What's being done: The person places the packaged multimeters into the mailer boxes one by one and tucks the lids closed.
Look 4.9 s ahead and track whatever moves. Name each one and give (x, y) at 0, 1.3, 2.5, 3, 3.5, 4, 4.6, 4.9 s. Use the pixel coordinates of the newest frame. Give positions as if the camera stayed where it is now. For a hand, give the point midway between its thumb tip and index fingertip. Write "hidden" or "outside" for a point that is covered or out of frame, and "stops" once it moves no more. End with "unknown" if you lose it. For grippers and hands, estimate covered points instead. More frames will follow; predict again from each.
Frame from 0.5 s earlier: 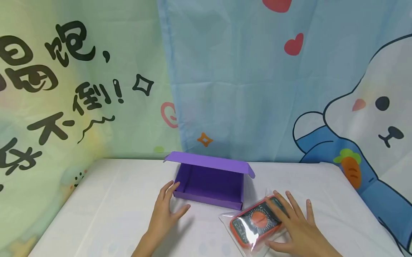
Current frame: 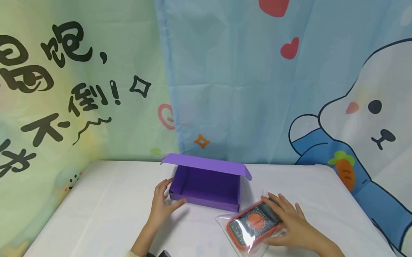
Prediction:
packaged orange multimeter: (256, 222) (256, 222) (256, 222) (262, 221) (260, 212) (247, 215) (239, 210) (233, 202)
right hand: (271, 210) (272, 208) (275, 210) (278, 206) (276, 201) (266, 203) (258, 200) (254, 196)

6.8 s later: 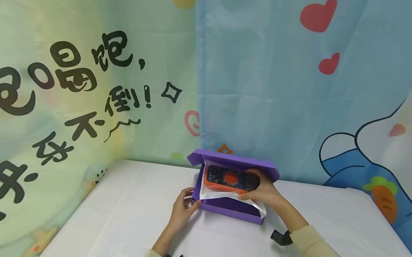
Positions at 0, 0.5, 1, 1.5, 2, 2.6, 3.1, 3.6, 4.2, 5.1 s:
packaged orange multimeter: (231, 180) (228, 180) (227, 181) (225, 187) stops
purple mailer box: (230, 196) (230, 194) (230, 192) (230, 192) (229, 193) (231, 193) (232, 193) (230, 194) (231, 193) (233, 187)
left hand: (212, 190) (212, 190) (211, 191) (212, 191) (212, 190) (212, 191) (213, 192) (213, 191) (210, 175) (214, 171)
right hand: (253, 180) (250, 178) (248, 178) (247, 181) (241, 177) (253, 173) (257, 176) (267, 185) (280, 186) (277, 176)

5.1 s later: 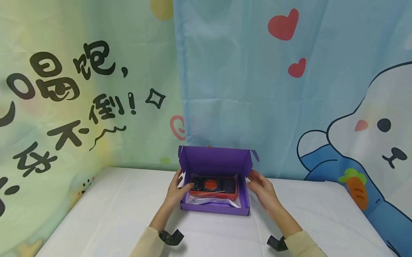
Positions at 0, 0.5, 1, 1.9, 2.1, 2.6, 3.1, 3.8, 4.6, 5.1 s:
purple mailer box: (216, 186) (216, 186) (216, 188) (216, 191) (216, 191) (215, 193) stops
left hand: (201, 172) (202, 172) (192, 167) (200, 180) (202, 183) (200, 193) (198, 199) stops
right hand: (260, 173) (261, 171) (265, 168) (261, 183) (261, 185) (261, 195) (262, 201) (260, 201) (260, 202) (257, 199)

